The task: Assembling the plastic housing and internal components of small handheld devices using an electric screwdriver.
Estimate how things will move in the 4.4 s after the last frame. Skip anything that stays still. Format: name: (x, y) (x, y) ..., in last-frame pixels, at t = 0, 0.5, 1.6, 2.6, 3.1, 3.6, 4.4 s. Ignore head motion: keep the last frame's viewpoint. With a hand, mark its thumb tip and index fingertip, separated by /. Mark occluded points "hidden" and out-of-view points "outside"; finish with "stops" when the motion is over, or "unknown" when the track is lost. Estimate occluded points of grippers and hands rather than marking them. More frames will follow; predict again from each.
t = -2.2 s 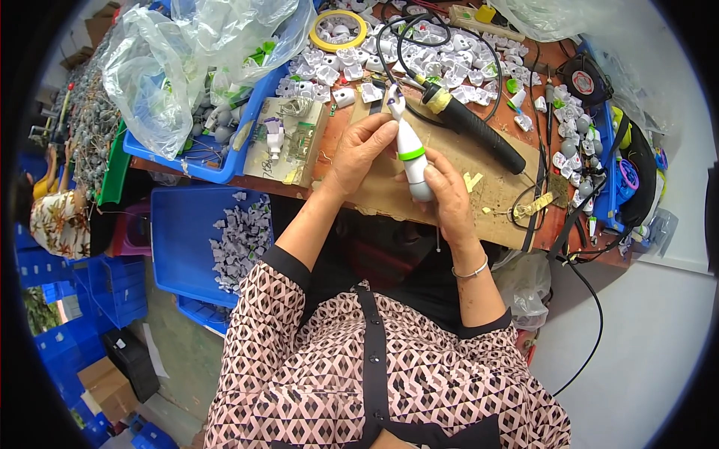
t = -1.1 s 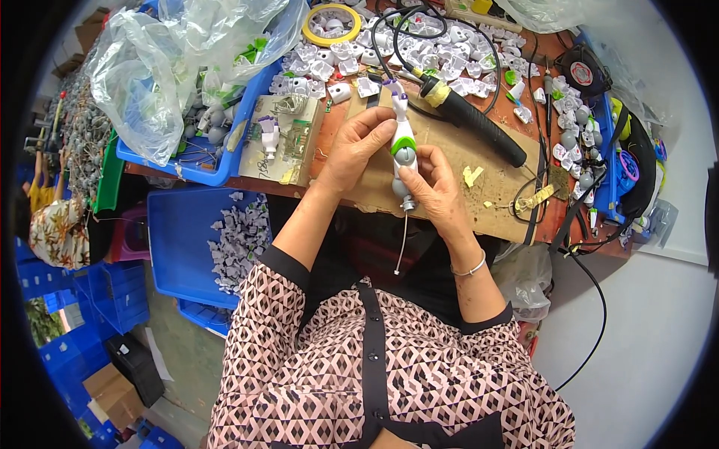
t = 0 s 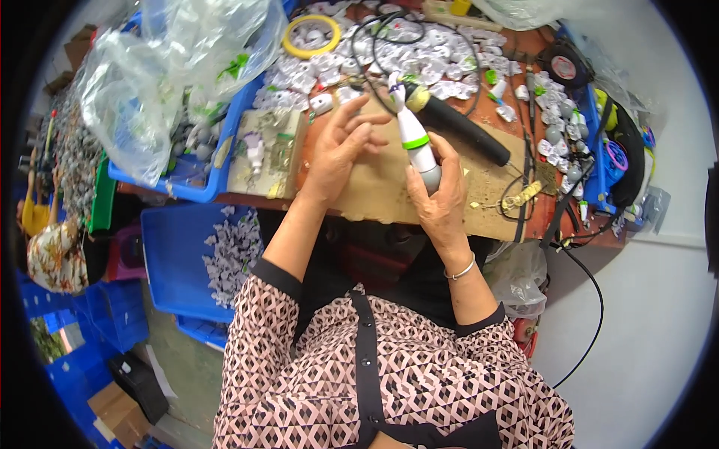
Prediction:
white, green and gray toy arm assembly: (416, 140) (499, 136) (499, 144) (498, 176) (491, 167) (488, 161) (459, 166)
left hand: (365, 127)/(367, 101) (363, 136)/(370, 119) (359, 136)/(368, 120) unknown
right hand: (411, 168)/(432, 138) (484, 156)/(510, 141) (514, 161)/(491, 143) (513, 181)/(484, 150) (512, 171)/(479, 141) (509, 166)/(477, 138) (467, 166)/(446, 145)

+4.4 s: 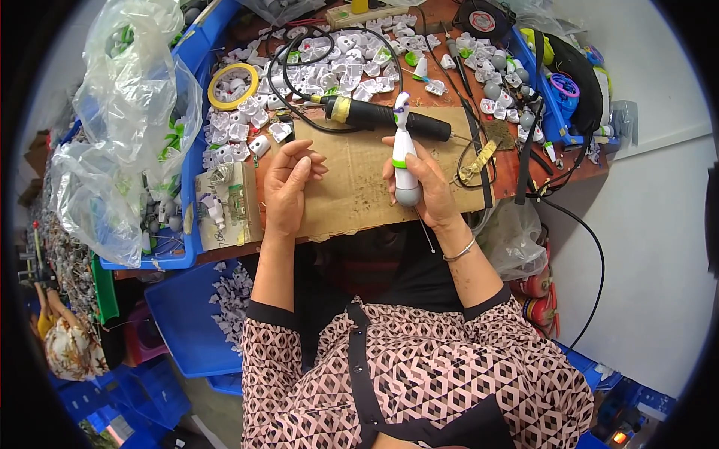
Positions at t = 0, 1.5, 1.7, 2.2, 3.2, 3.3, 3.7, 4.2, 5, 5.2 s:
white, green and gray toy arm assembly: (404, 156) (323, 162) (321, 173) (322, 177) (340, 179) (336, 180) stops
black electric screwdriver: (384, 118) (426, 63) (433, 83) (443, 81) (412, 96) (398, 97) (361, 110) (335, 112) (398, 89) (370, 88)
left hand: (305, 160)/(310, 142) (316, 162)/(326, 150) (302, 160)/(327, 147) (305, 164)/(328, 151) (348, 184)/(347, 153) (345, 184)/(345, 153) (345, 179)/(347, 153) (348, 182)/(350, 166) (350, 180)/(349, 156) (348, 180)/(349, 157)
right hand: (411, 154)/(387, 141) (411, 53)/(406, 41) (445, 54)/(414, 37) (450, 94)/(439, 22) (434, 131)/(418, 2) (407, 131)/(399, 5) (353, 142)/(373, 17) (328, 168)/(355, 20) (446, 94)/outside (403, 107)/(390, 2)

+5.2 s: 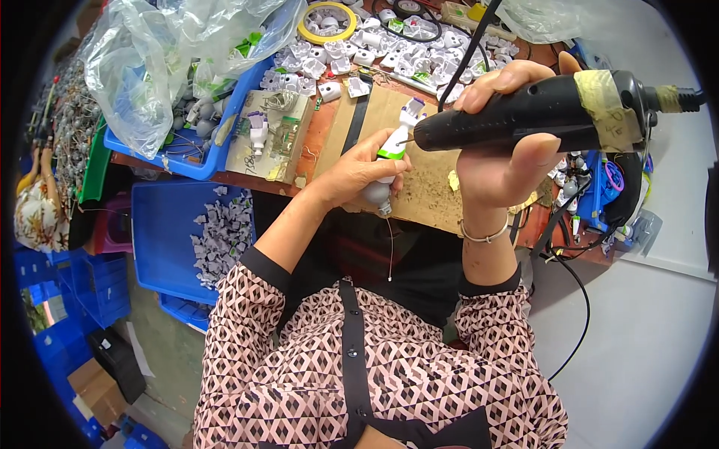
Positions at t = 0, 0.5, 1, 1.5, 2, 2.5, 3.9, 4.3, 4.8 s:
white, green and gray toy arm assembly: (391, 154) (390, 154) (390, 147) (379, 133) (396, 137) (399, 139) (373, 147) (378, 133) (392, 133)
black electric screwdriver: (536, 114) (523, 108) (547, 68) (464, 95) (469, 101) stops
white shell half with green rim: hidden hidden hidden hidden hidden (401, 131) (386, 128) (418, 111) outside
left hand: (405, 165)/(411, 143) (405, 163)/(411, 145) (405, 160)/(407, 129) (395, 157)/(387, 112) (406, 162)/(387, 108) (405, 170)/(394, 104) (384, 155)/(383, 138) (387, 145)/(385, 127) (395, 139)/(389, 109)
right hand: (558, 150)/(558, 48) (516, 131)/(539, 43) (594, 68)/(550, 33) (446, 88)/(461, 67) (415, 93)/(415, 82) (392, 149)/(400, 102) (385, 134)/(387, 124) (439, 96)/(410, 103) outside

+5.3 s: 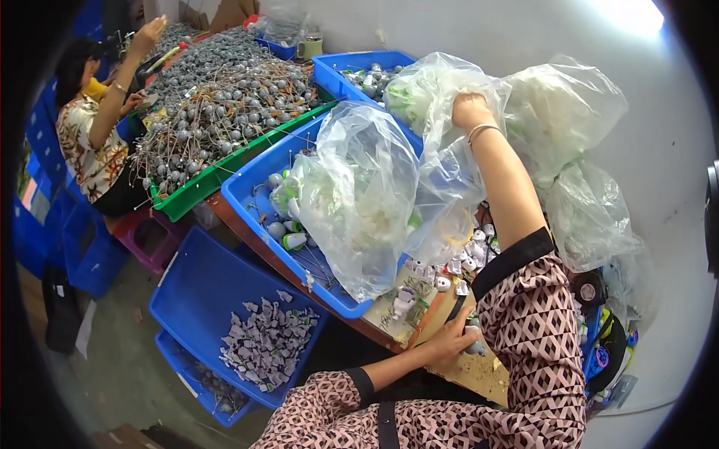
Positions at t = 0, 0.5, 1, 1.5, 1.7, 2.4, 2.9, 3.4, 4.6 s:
white, green and gray toy arm assembly: (472, 329) (464, 327) (463, 316) (465, 322) (465, 324) (467, 330) (467, 327) (479, 330) (457, 316)
clear plastic bag of white and green shells: (447, 129) (437, 141) (439, 148) (418, 145) (436, 137) (449, 140) (449, 141) (465, 139) (451, 210)
left hand: (477, 331)/(473, 306) (467, 331)/(464, 307) (465, 329)/(465, 309) (468, 334)/(468, 308) (488, 338)/(486, 301) (473, 334)/(470, 310) (471, 329)/(469, 300) (484, 337)/(484, 309) (460, 321)/(459, 297)
right hand: (456, 113)/(458, 107) (439, 110)/(439, 111) (442, 152)/(434, 141) (436, 105)/(431, 103) (462, 103)/(462, 99) (457, 106)/(462, 98) (453, 129)/(457, 127) (465, 114)/(462, 112) (540, 257)/(530, 244)

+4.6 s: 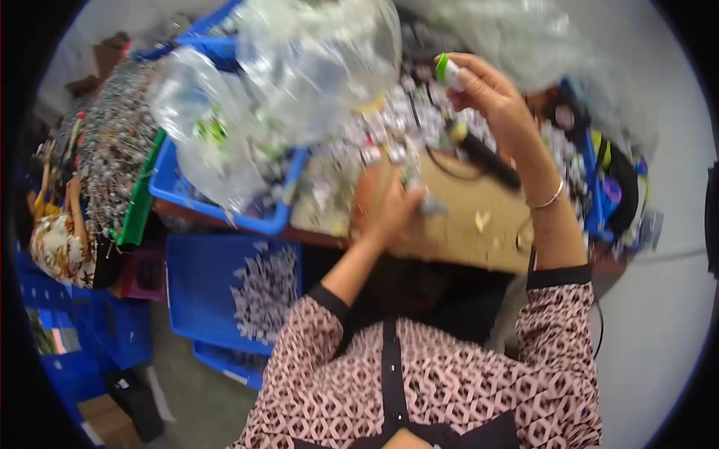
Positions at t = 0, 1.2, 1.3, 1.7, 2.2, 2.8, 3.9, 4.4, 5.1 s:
white, green and gray toy arm assembly: (416, 185) (418, 186) (417, 185) (419, 182) (411, 191) (417, 195) (437, 205) (438, 204) (440, 210)
white shell half with green rim: (448, 72) (458, 193) (458, 193) (458, 193) (449, 194) (445, 183) (452, 200) (448, 198) (443, 204)
left hand: (420, 190)/(410, 165) (426, 198)/(427, 173) (424, 193)/(423, 169) (422, 187)/(423, 163) (414, 194)/(417, 175) (421, 203)/(424, 180) (445, 214)/(443, 183) (448, 218)/(441, 180) (451, 226)/(449, 180)
right hand: (460, 78)/(444, 71) (429, 219)/(432, 209) (427, 216)/(428, 209) (420, 211)/(421, 205) (452, 186)/(461, 191) (448, 184)/(456, 186) (451, 195)/(446, 194) (447, 193)/(445, 192) (451, 195)/(444, 184)

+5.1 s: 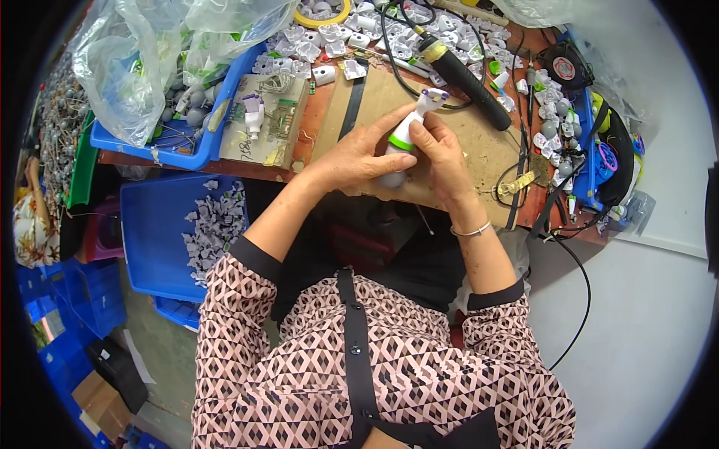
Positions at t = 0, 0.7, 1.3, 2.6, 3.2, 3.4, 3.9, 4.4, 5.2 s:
white, green and gray toy arm assembly: (402, 139) (412, 156) (392, 147) (417, 162) (378, 142) (363, 131) (362, 127) (378, 129) (378, 131)
black electric screwdriver: (465, 82) (465, 82) (465, 82) (465, 82) (462, 77) (461, 72) (515, 39) (518, 33) (499, 51)
left hand: (415, 160)/(417, 104) (424, 162)/(420, 146) (403, 123)/(412, 151) (435, 169)/(420, 158) (384, 126)/(399, 137) (360, 108)/(385, 116) (355, 106)/(381, 114) (377, 110)/(391, 114) (392, 128)/(395, 114)
right hand: (418, 121)/(409, 109) (443, 160)/(449, 153) (486, 99)/(434, 118) (452, 152)/(449, 143) (452, 84)/(468, 61) (455, 82)/(466, 53) (511, 6)/outside outside (548, 33)/(530, 14)

